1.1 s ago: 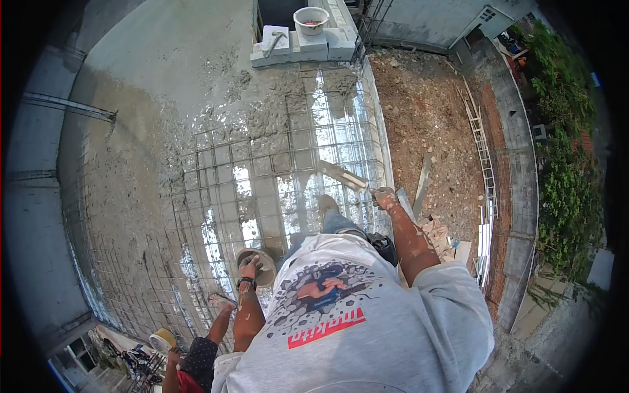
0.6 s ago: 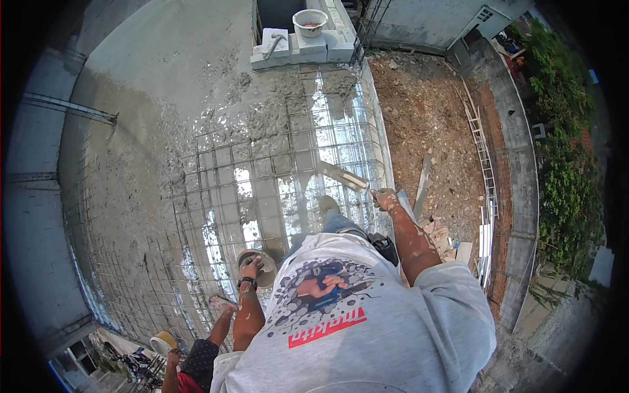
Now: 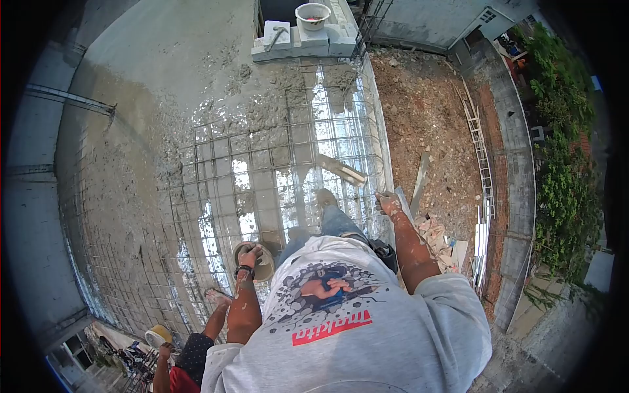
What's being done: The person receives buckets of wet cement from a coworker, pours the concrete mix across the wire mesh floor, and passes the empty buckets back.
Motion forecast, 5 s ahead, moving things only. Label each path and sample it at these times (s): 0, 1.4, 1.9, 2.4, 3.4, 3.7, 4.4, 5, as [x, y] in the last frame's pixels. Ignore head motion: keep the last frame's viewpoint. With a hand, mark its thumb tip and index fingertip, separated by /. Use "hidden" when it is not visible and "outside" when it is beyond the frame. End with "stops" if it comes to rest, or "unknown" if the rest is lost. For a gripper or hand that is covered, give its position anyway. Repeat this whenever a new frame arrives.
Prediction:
left hand: [259, 246]/[256, 244] [260, 254]/[258, 252] [255, 260]/[253, 258] [248, 265]/[247, 266] [249, 285]/[247, 285] [285, 304]/[287, 305] [302, 325]/[309, 320] [312, 355]/[312, 353]
right hand: [376, 193]/[377, 201] [374, 204]/[377, 209] [367, 209]/[370, 212] [348, 204]/[352, 206] [320, 193]/[325, 190] [285, 187]/[290, 184] [269, 229]/[273, 224] [244, 290]/[245, 282]

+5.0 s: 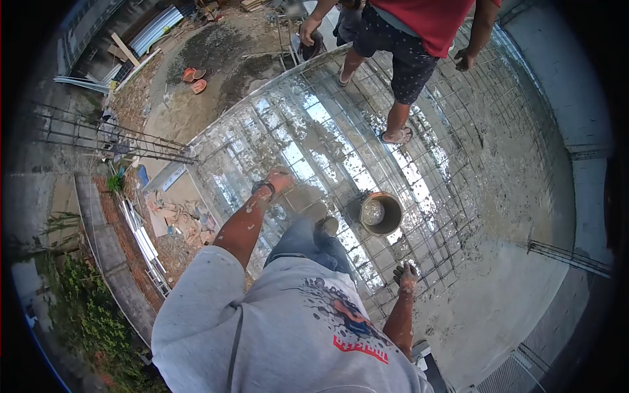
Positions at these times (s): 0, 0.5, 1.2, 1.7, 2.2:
left hand: [292, 183]/[291, 179] [226, 222]/[224, 221] [96, 132]/[84, 148] [91, 132]/[87, 154] [92, 140]/[90, 149]
right hand: [406, 262]/[405, 264] [355, 168]/[358, 169] [159, 93]/[164, 96] [94, 109]/[101, 106] [76, 121]/[83, 118]

